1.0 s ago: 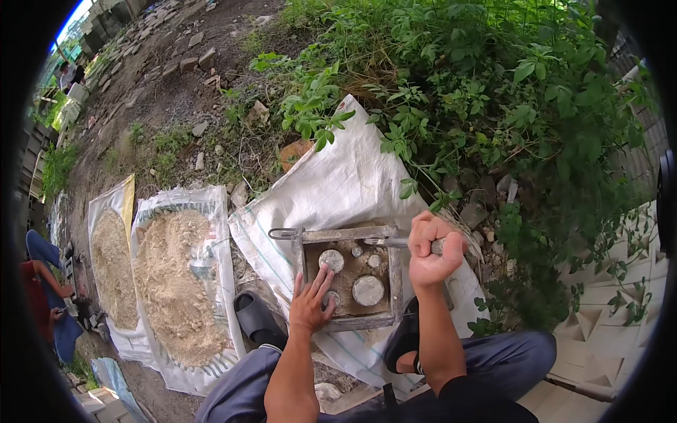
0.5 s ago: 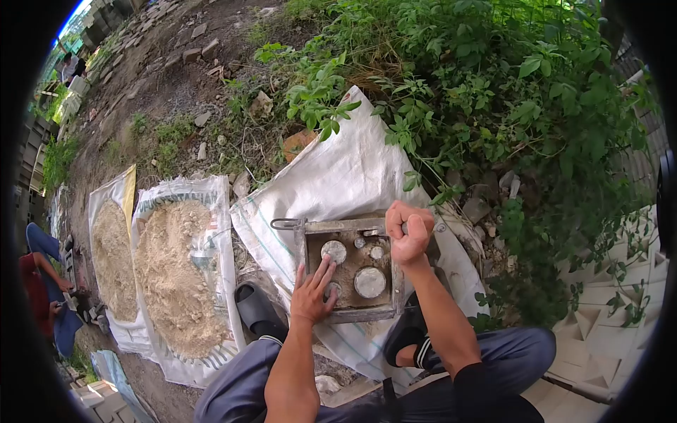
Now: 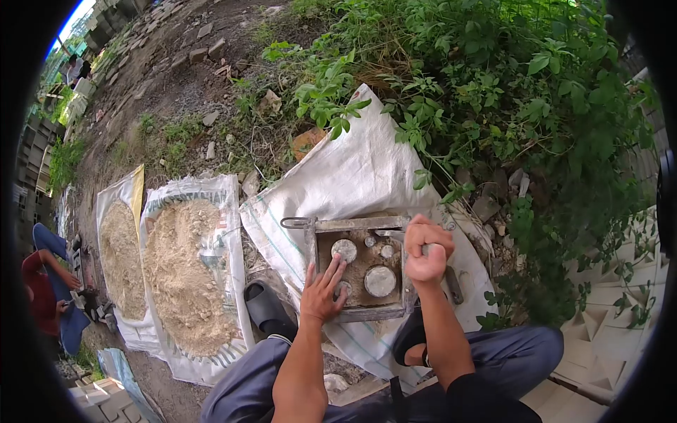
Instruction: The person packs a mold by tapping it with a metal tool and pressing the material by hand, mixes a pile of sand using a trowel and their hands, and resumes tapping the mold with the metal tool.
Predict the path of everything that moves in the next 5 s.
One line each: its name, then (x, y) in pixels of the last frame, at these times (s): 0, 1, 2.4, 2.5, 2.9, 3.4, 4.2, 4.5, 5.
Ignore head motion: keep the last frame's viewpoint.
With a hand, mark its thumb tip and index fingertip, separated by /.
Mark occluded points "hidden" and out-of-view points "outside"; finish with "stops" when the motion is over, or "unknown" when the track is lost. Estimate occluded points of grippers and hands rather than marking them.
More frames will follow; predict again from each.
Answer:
right hand: (438, 242)/(420, 252) (410, 229)/(410, 240) (429, 220)/(421, 235) (445, 213)/(431, 232) (437, 243)/(422, 253) (452, 236)/(435, 248) (448, 212)/(431, 230) (446, 219)/(429, 236) (424, 224)/(417, 236)

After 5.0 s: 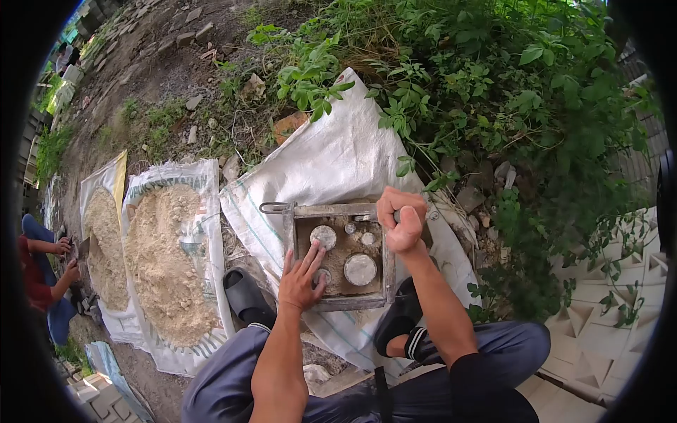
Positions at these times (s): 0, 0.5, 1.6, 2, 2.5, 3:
metal tamping rod: (374, 218) (377, 220) (386, 219) (377, 217) (380, 218) (396, 218)
right hand: (405, 209)/(398, 222) (417, 213)/(401, 229) (439, 216)/(420, 230) (406, 216)/(402, 229) (413, 215)/(400, 229) (437, 182)/(419, 213)

